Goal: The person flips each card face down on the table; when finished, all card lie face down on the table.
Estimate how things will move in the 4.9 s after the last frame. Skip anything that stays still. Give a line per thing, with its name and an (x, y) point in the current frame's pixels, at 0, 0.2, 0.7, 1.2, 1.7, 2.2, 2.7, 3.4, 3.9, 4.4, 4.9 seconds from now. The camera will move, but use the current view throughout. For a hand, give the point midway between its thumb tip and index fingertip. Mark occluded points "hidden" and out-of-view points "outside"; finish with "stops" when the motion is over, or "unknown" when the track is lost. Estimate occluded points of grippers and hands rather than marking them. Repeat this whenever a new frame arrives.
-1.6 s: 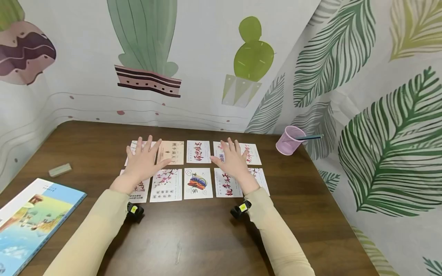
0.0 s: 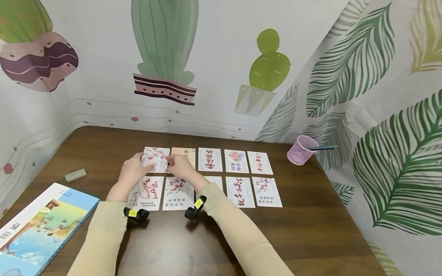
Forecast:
white card with pink blossoms: (155, 159) (155, 160) (156, 159) (156, 159) (155, 156) (154, 156) (152, 151) (151, 147) (153, 149) (152, 154) (152, 157)
left hand: (148, 160) (147, 160) (148, 161) (148, 161) (147, 160) (148, 160) (152, 150) (149, 145) (140, 146) (142, 156) (143, 161)
right hand: (165, 164) (165, 165) (165, 164) (166, 161) (164, 156) (161, 159) (158, 156) (149, 156) (164, 152) (163, 156) (165, 157)

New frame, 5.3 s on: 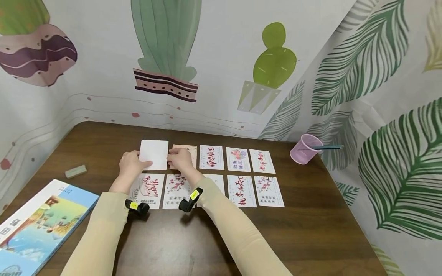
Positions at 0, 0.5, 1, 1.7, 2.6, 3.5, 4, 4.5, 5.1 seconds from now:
beige card with dark writing: (185, 156) (185, 156) (185, 156) (185, 157) (184, 155) (185, 143) (188, 143) (187, 149) (184, 155)
left hand: (145, 158) (146, 158) (164, 153) (180, 154) (174, 150) (182, 144) (191, 149) (176, 147) (176, 152)
right hand: (168, 154) (174, 153) (194, 151) (194, 156) (192, 159) (182, 141) (193, 143) (198, 148) (196, 153)

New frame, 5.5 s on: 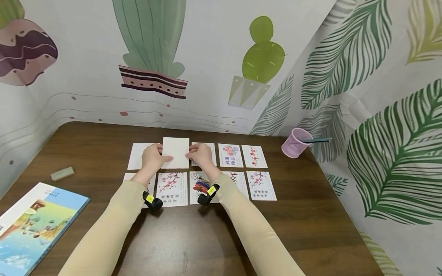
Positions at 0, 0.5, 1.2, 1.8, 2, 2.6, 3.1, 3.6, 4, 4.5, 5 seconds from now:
white card with bold red calligraphy: (204, 154) (204, 154) (204, 154) (204, 155) (204, 155) (204, 154) (204, 153) (204, 152) (201, 144) (208, 141) (209, 141)
left hand: (167, 152) (167, 153) (180, 151) (197, 151) (199, 152) (197, 150) (194, 146) (197, 148) (194, 142) (205, 144) (210, 148)
right hand: (188, 152) (187, 154) (197, 151) (212, 154) (213, 156) (213, 157) (213, 157) (213, 156) (209, 149) (206, 141) (210, 144)

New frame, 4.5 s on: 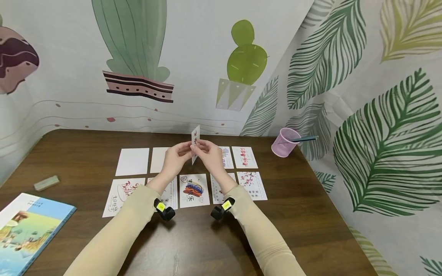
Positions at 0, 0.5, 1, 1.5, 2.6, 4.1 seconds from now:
white card with bold red calligraphy: (195, 143) (197, 143) (201, 147) (198, 152) (193, 156) (193, 158)
left hand: (194, 147) (199, 150) (190, 146) (189, 150) (185, 155) (212, 158)
right hand: (194, 144) (198, 146) (208, 147) (207, 152) (204, 155) (233, 158)

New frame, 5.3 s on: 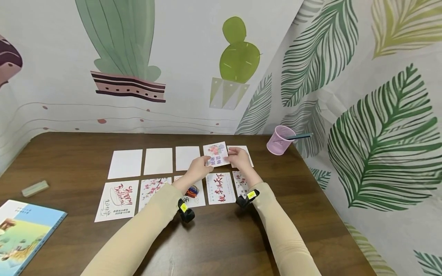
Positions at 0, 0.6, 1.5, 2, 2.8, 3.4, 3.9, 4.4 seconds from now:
card with bouquet and blue writing: (216, 155) (216, 151) (211, 143) (212, 146) (215, 152) (216, 154) stops
right hand: (227, 154) (224, 154) (211, 153) (216, 153) (226, 152) stops

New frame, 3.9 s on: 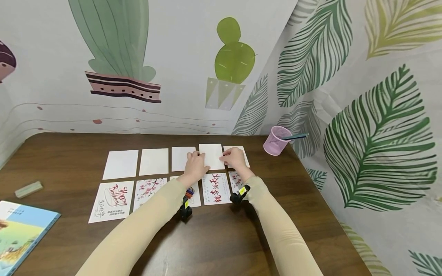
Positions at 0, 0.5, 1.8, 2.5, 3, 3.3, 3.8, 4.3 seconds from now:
left hand: (208, 161) (209, 162) (235, 164) (235, 154) (235, 153) (234, 154) (236, 153) (232, 145)
right hand: (222, 157) (224, 155) (245, 157) stops

